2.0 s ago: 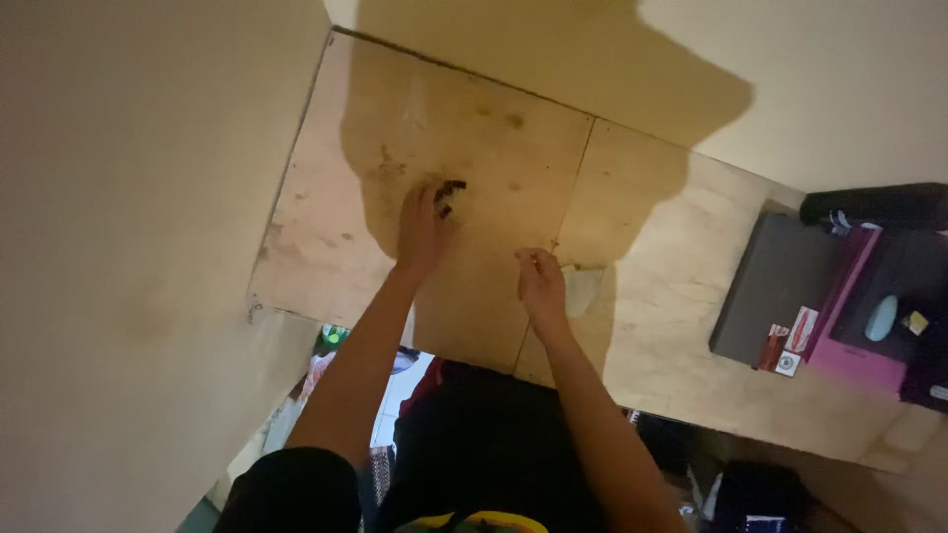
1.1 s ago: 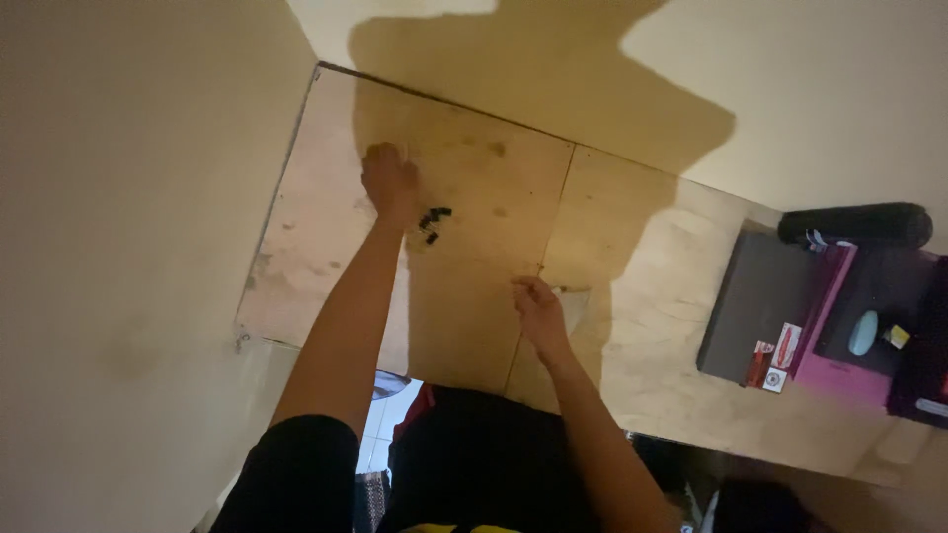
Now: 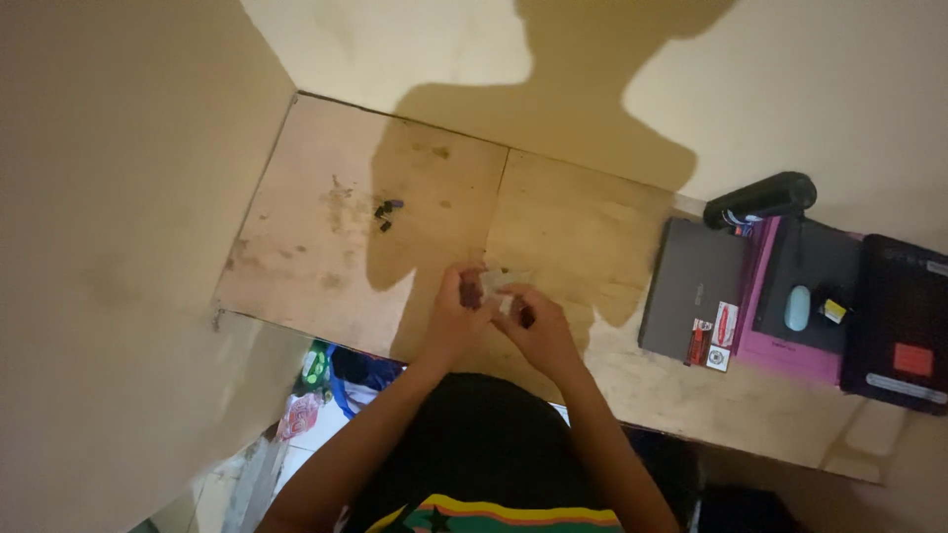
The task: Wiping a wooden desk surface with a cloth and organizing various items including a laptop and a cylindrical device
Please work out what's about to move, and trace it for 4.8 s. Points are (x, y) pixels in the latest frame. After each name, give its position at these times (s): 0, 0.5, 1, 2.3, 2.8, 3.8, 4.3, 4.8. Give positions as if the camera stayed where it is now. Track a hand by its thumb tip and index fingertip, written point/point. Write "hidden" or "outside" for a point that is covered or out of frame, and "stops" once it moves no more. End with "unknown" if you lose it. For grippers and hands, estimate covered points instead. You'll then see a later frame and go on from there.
small clear plastic bag: (489, 289) (504, 308) (496, 321) (365, 347) (356, 330) (483, 303) (487, 309) (467, 306)
black binder clip: (526, 315) (559, 317) (512, 328) hidden hidden hidden hidden hidden
black binder clip: (385, 227) (385, 227) (385, 227) (385, 227) (409, 241) (496, 297) (488, 310) hidden
left hand: (497, 299)/(484, 270) (514, 323)/(504, 298) (509, 331)/(497, 306) (394, 335)/(372, 320) (383, 323)/(363, 314) (492, 309)/(487, 285) (504, 316)/(499, 290) (483, 308)/(468, 289)
right hand: (494, 316)/(504, 305) (565, 314)/(586, 302) (523, 323)/(539, 322) (395, 253)/(395, 239) (402, 252)/(405, 248) (509, 299)/(513, 293) (499, 301)/(501, 303) (514, 289)/(503, 290)

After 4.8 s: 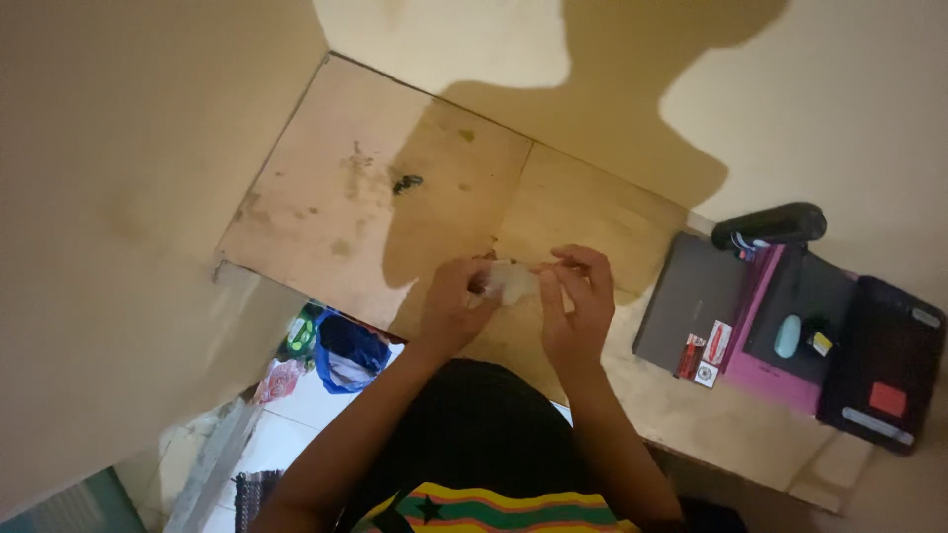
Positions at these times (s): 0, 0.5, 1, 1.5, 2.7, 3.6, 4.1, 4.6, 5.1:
small clear plastic bag: (489, 283) (373, 303) (320, 320) (414, 288) (561, 307) (559, 323) (518, 287) (530, 296) (548, 314)
black binder clip: (406, 182) (406, 182) (464, 246) (520, 307) (629, 347) (572, 332) (557, 328) (602, 324) (588, 318)
left hand: (503, 287)/(490, 267) (393, 298)/(379, 291) (343, 309)/(320, 301) (436, 288)/(420, 274) (573, 322)/(579, 293) (564, 335)/(572, 306) (526, 303)/(512, 273) (535, 317)/(524, 276) (548, 328)/(559, 294)
right hand: (546, 270)/(533, 270) (424, 235)/(424, 217) (410, 224)/(406, 212) (512, 307)/(518, 300) (641, 334)/(650, 332) (616, 342)/(611, 350) (560, 326)/(553, 315) (585, 313)/(593, 310) (600, 320)/(594, 319)

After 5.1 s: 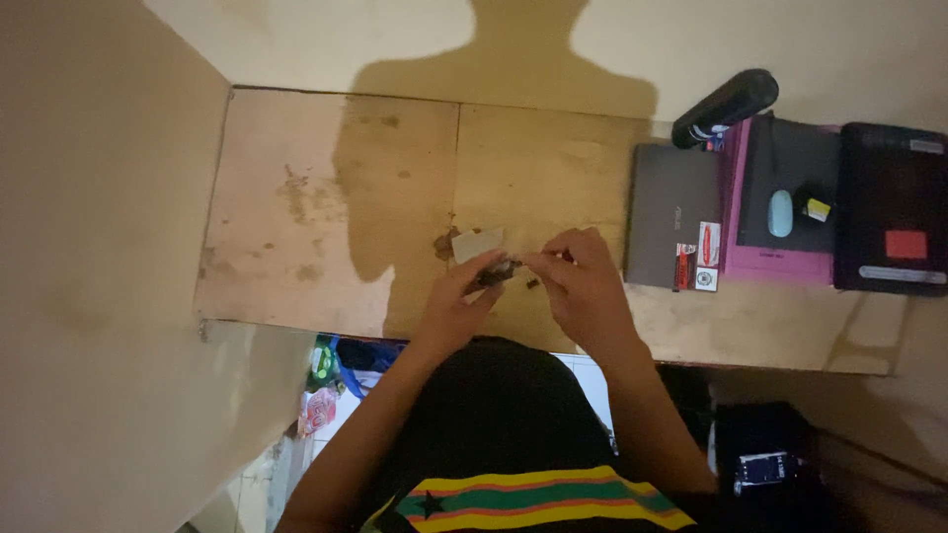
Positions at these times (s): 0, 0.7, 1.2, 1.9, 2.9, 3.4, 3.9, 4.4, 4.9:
small clear plastic bag: (496, 271) (497, 283) (488, 275) (456, 255) (479, 269) (487, 272) (489, 275) stops
black binder clip: (532, 283) (532, 283) (532, 283) (536, 293) (551, 251) (514, 263) (502, 269) hidden hidden
left hand: (502, 285)/(501, 248) (514, 299)/(511, 256) (495, 283)/(489, 255) (449, 255)/(444, 239) (492, 284)/(482, 252) (497, 288)/(490, 257) (498, 289)/(494, 257) (503, 297)/(498, 261) (505, 292)/(482, 259)
right hand: (531, 262)/(524, 263) (517, 267)/(540, 277) (539, 253)/(553, 246) (539, 302)/(536, 288) (558, 249)/(555, 240) (513, 261)/(523, 263) (509, 272)/(514, 253) (512, 268)/(530, 247) (507, 275)/(510, 255)

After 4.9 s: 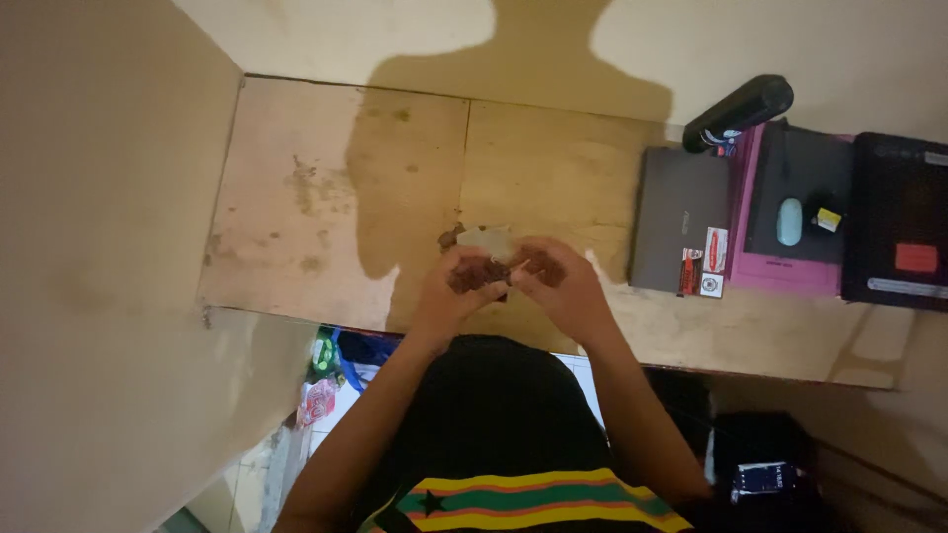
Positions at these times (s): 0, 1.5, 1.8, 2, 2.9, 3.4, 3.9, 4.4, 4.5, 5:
small clear plastic bag: (490, 277) (535, 302) (555, 308) (563, 310) (537, 304) (533, 300) (569, 275) (691, 254) (729, 249) (830, 199)
left hand: (511, 290)/(489, 256) (532, 277)/(532, 267) (546, 271)/(548, 268) (554, 276)/(551, 265) (529, 266)/(526, 264) (537, 273)/(535, 265) (566, 263)/(561, 246) (572, 281)/(572, 249) (564, 285)/(565, 257) (559, 263)/(559, 249)
right hand: (514, 273)/(518, 253) (552, 272)/(558, 265) (573, 278)/(574, 273) (581, 276)/(581, 266) (550, 272)/(557, 267) (554, 280)/(548, 274) (569, 277)/(571, 262) (678, 262)/(684, 258) (706, 260)/(714, 257) (806, 210)/(810, 205)

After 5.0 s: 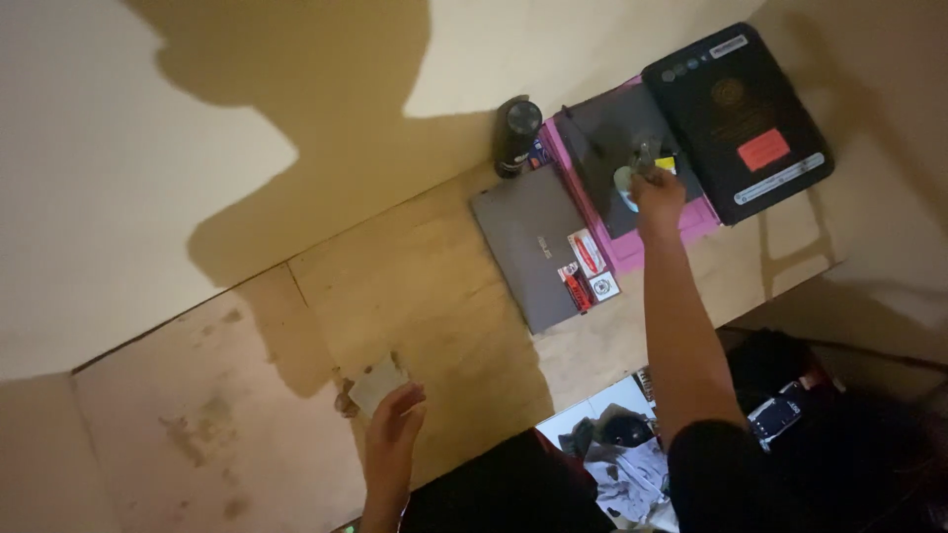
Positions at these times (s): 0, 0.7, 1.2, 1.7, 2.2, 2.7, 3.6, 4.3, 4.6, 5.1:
white wiping cloth: (376, 383) (376, 383) (368, 385) (447, 309) (373, 429) (354, 344) (190, 400) (172, 390) (137, 473) (271, 312)
small clear plastic bag: (646, 157) (625, 151) stops
left hand: (421, 408)/(417, 389) (418, 413)/(411, 394) (393, 413)/(386, 395) (392, 434)/(387, 419) (366, 440)/(351, 425) (266, 475)/(232, 467) (230, 485)/(192, 475) (211, 485)/(172, 488) (217, 481)/(178, 485) (220, 484)/(186, 485)
right hand: (635, 177)/(636, 168) (586, 204)/(591, 198) (405, 407)/(397, 397) (448, 357)/(438, 328) (392, 437)/(383, 428) (355, 376)/(345, 339) (181, 429)/(179, 387) (171, 422)/(172, 411) (151, 476)/(124, 475) (269, 334)/(274, 307)

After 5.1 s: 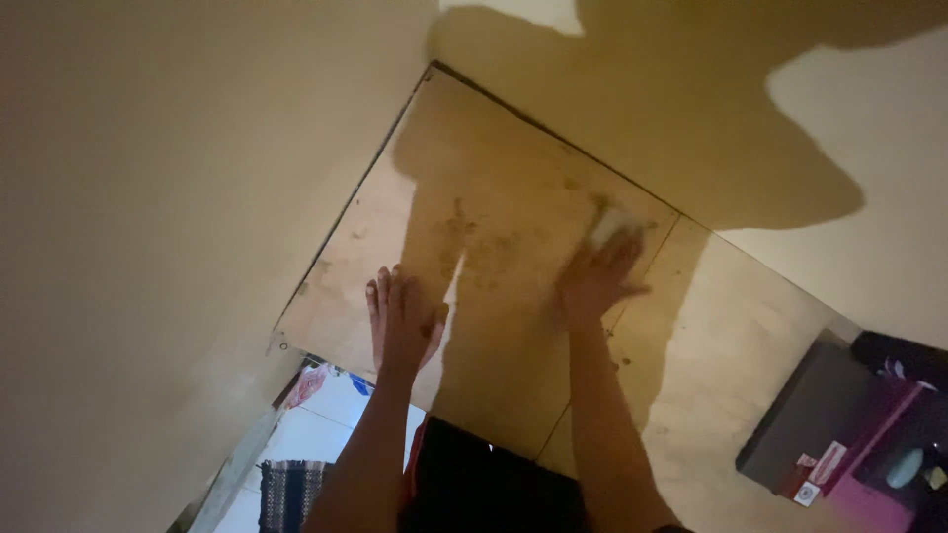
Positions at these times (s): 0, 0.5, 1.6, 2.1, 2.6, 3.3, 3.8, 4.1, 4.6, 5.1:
white wiping cloth: (610, 230) (470, 319) (530, 332) (596, 365) (432, 437) (488, 337) (504, 299) (462, 334) (430, 207) (374, 226)
left hand: (443, 313)/(412, 278) (436, 315)/(415, 278) (531, 342)/(538, 316) (585, 381)/(601, 360) (419, 462)/(435, 435) (398, 325)/(382, 300) (393, 327)/(381, 298) (417, 325)/(388, 294) (444, 333)/(418, 307) (445, 331)/(420, 301)
right hand: (585, 240)/(617, 229) (467, 344)/(468, 308) (642, 417)/(674, 406) (633, 421)/(668, 406) (629, 419)/(666, 406) (483, 386)/(473, 352) (491, 332)/(501, 295) (461, 368)/(445, 347) (412, 249)/(411, 218) (372, 273)/(363, 223)

